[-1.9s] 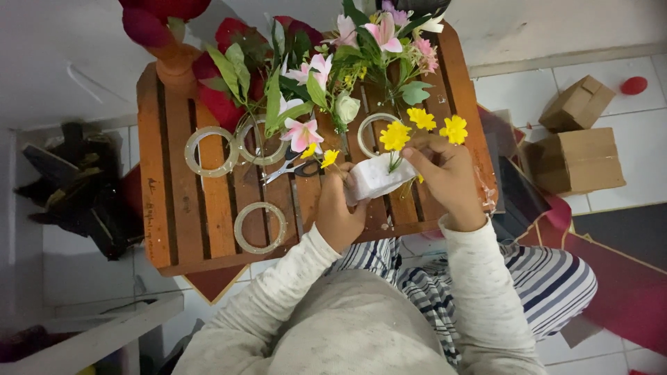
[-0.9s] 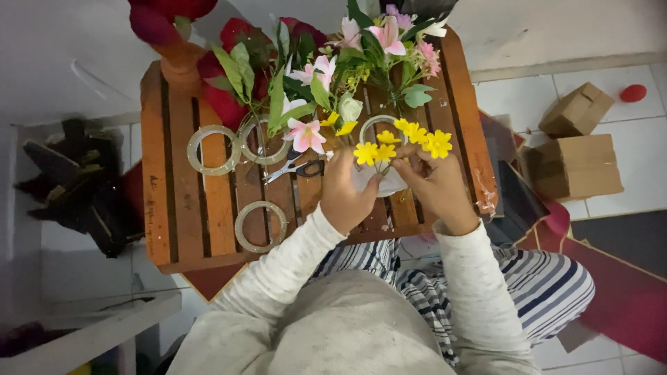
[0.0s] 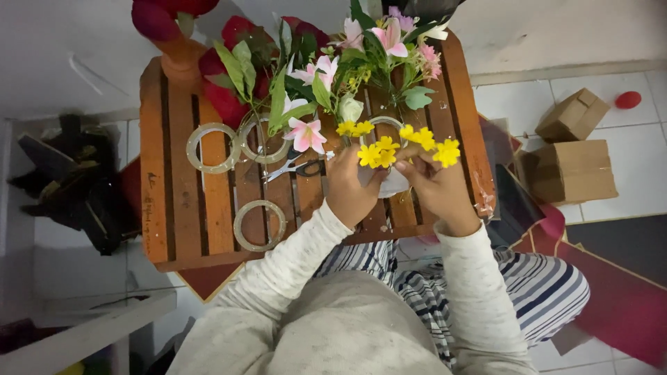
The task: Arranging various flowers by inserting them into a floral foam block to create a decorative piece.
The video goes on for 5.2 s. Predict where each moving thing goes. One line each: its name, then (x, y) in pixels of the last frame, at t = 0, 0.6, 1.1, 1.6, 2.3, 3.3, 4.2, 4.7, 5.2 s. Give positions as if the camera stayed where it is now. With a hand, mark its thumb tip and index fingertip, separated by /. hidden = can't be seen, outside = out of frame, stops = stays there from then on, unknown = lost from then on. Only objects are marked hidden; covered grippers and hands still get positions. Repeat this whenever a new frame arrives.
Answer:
small yellow flower sprig: (355, 129) (358, 125) (359, 126) (358, 125) (362, 125) (363, 125) (371, 124) stops
small yellow flower sprig: (432, 145) (428, 133) (425, 136) (426, 128) (421, 129) (417, 139) (435, 154) (434, 148) (437, 137)

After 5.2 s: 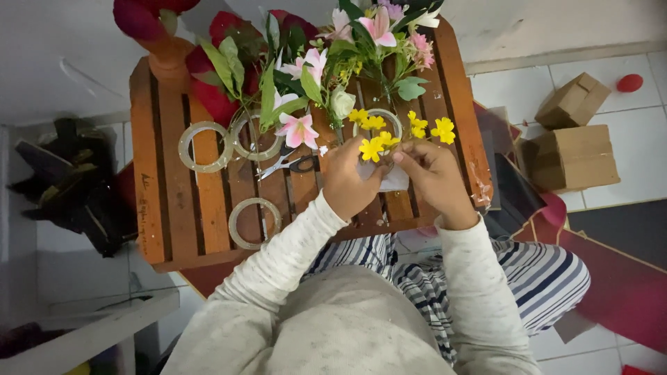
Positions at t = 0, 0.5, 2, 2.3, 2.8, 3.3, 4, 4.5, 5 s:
white foam block: (388, 177) (389, 178) (386, 199) (387, 199) (380, 206) (373, 186) (370, 178) (372, 170) (375, 172)
yellow flower sprig: (377, 147) (378, 148) (385, 133) (387, 133) (381, 136) (373, 156) (369, 157) (359, 163) (357, 168)
small yellow flower sprig: (366, 120) (366, 120) (367, 119) (369, 120) (368, 128) (356, 129) (344, 129) (340, 128) (333, 133)
small yellow flower sprig: (430, 128) (428, 128) (432, 128) (436, 129) (424, 134) (411, 162) (398, 165) hidden hidden
left hand: (383, 165)/(374, 155) (386, 167)/(376, 155) (391, 170)/(376, 167) (395, 171)/(373, 169) (387, 175)/(373, 166) (376, 168)/(366, 171) (364, 170)/(361, 166) (353, 172)/(355, 163) (354, 179)/(350, 168)
right hand: (395, 156)/(393, 159) (390, 159)/(389, 164) (397, 152)/(406, 169) (398, 152)/(405, 170) (394, 168)/(395, 171) (380, 173)/(390, 161) (367, 170)/(377, 147) (362, 179)/(373, 169) (369, 184)/(381, 173)

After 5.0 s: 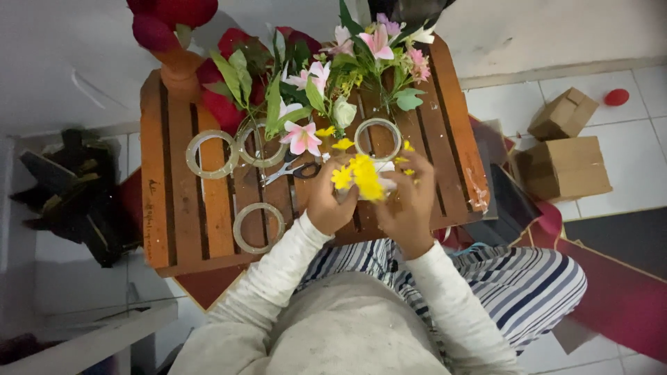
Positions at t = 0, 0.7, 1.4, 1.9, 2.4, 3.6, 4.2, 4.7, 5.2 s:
white foam block: (375, 179) (356, 158) stops
yellow flower sprig: (357, 174) (337, 98) stops
small yellow flower sprig: (335, 138) (290, 149) (255, 114) (261, 107) (259, 114) (331, 119) (319, 120) (318, 130) (327, 145)
mixed pink flower bouquet: (384, 59) (384, 59) (369, 23) (380, 28) (379, 36) (397, 62) stops
pink bud sprig with green leaves: hidden hidden hidden hidden (381, 39) (413, 105) (435, 128) (440, 139) (440, 139)
tall yellow flower sprig: hidden hidden hidden hidden (368, 77) (363, 136) (341, 128) stops
left hand: (356, 182)/(351, 171) (297, 184)/(314, 187) (303, 132)/(290, 131) (311, 130)/(297, 130) (310, 138)/(297, 136) (365, 154)/(346, 151) (349, 161)/(324, 158) (352, 168)/(328, 160) (360, 178)/(342, 156)
right hand: (370, 186)/(381, 176) (419, 183)/(419, 169) (364, 81)/(362, 75) (371, 84)/(378, 82) (391, 87)/(391, 82) (380, 159)/(373, 150) (433, 164)/(441, 166) (403, 179)/(399, 167) (374, 186)/(376, 179)

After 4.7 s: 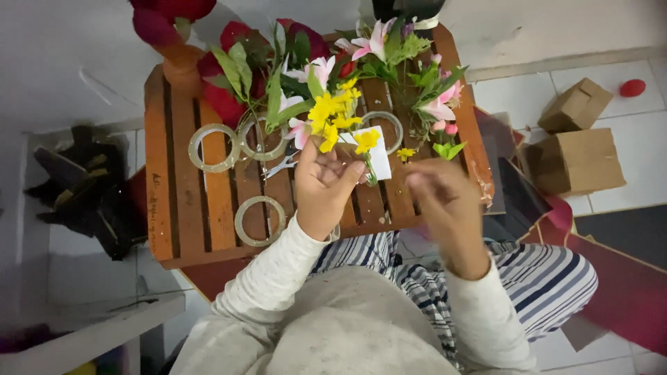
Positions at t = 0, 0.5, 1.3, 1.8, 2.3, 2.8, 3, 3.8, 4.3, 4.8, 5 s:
small yellow flower sprig: (324, 128) (333, 143) (330, 145) (328, 146) (331, 148) (337, 149) (339, 149) (335, 149) (342, 139) (362, 142) (363, 144)
small yellow flower sprig: (405, 155) (405, 155) (405, 155) (439, 141) (416, 142) (421, 145) (415, 149) (406, 127) (397, 158) (457, 189) (459, 179)
tall yellow flower sprig: (349, 125) (353, 126) (347, 117) (357, 116) (374, 126) (384, 128) (378, 128) (386, 137) (392, 126) (395, 126) (399, 127)
left hand: (358, 166)/(334, 157) (365, 176)/(348, 154) (349, 180)/(329, 183) (360, 191)/(338, 193) (373, 208)/(348, 205) (376, 208)/(353, 208) (376, 205)/(351, 207) (370, 190)/(363, 198) (375, 195)/(322, 160) (387, 197)/(373, 174) (391, 198)/(382, 183)
right hand: (410, 178)/(405, 166) (379, 184)/(382, 177) (399, 186)/(418, 187) (411, 174)/(414, 171) (391, 188)/(401, 189) (392, 191)/(398, 186) (390, 192)/(397, 192) (357, 203)/(359, 182) (397, 182)/(390, 179) (402, 190)/(412, 187) (403, 193)/(412, 185)

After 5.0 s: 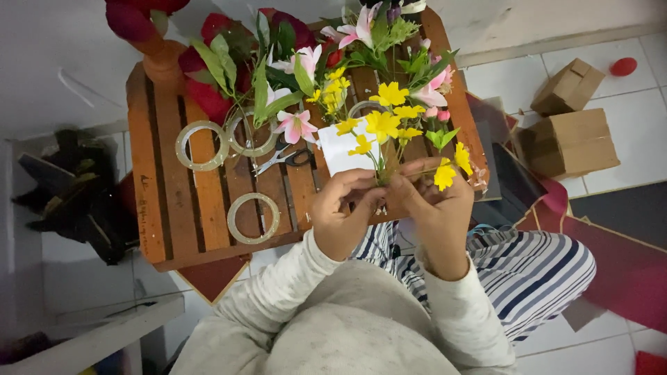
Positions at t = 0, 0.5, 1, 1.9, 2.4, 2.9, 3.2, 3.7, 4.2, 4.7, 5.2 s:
white foam block: (349, 148) (349, 148) (349, 148) (349, 148) (349, 148) (345, 145) (362, 144) (353, 154) (346, 165) (346, 169) (342, 169)
yellow flower sprig: (332, 92) (332, 92) (332, 92) (332, 92) (332, 92) (329, 87) (335, 91) (345, 126) (338, 145) (341, 147) (341, 149)
small yellow flower sprig: (453, 167) (453, 160) (428, 160) hidden hidden hidden hidden hidden hidden hidden hidden
tall yellow flower sprig: (391, 116) (398, 117) (382, 121) (338, 99) (313, 97) (387, 101) (446, 78) (462, 80) (426, 109) (401, 130) (391, 147)
left hand: (385, 189)/(375, 174) (384, 187)/(378, 178) (382, 185)/(377, 180) (342, 154)/(336, 145) (316, 152)/(311, 145) (344, 150)/(327, 131) (354, 156)/(319, 128) (339, 175)/(328, 142) (329, 186)/(324, 155) (339, 190)/(336, 162) (335, 186)/(331, 161)
right hand: (397, 183)/(406, 175) (398, 179)/(407, 166) (381, 187)/(388, 180) (417, 166)/(406, 156) (395, 142)/(384, 134) (373, 159)/(372, 156) (420, 144)/(412, 148) (415, 143)/(411, 153) (384, 156)/(391, 156) (372, 146)/(368, 148) (372, 153)/(368, 153)

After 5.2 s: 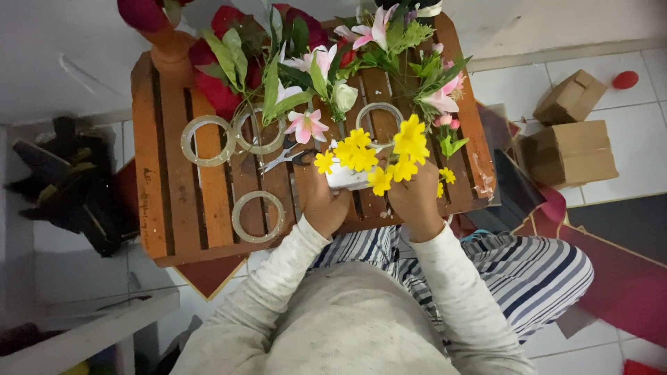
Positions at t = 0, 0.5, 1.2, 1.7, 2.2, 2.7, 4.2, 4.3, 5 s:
white foam block: (351, 173) (348, 173) (351, 172) (353, 172) (353, 171) (352, 171) (344, 172) (343, 172) (341, 157)
yellow flower sprig: (351, 153) (350, 157) (349, 157) (350, 156) (349, 154) (350, 154) (342, 156) (342, 156) (334, 131)
tall yellow flower sprig: (401, 153) (384, 175) (390, 170) (401, 171) (403, 166) (400, 162) (388, 161) (388, 162) (377, 126)
left hand: (340, 189)/(338, 164) (341, 189)/(338, 161) (341, 184)/(336, 159) (340, 187)/(336, 163) (341, 190)/(337, 163) (339, 192)/(337, 166) (333, 185)/(329, 156) (333, 188)/(329, 157) (327, 176)/(311, 139)
right hand: (382, 158)/(378, 157) (373, 170)/(376, 158) (376, 174)/(381, 158) (377, 170)/(380, 158) (373, 166)/(377, 159) (380, 164)/(381, 155) (370, 175)/(373, 156) (371, 173)/(377, 148) (370, 164)/(370, 136)

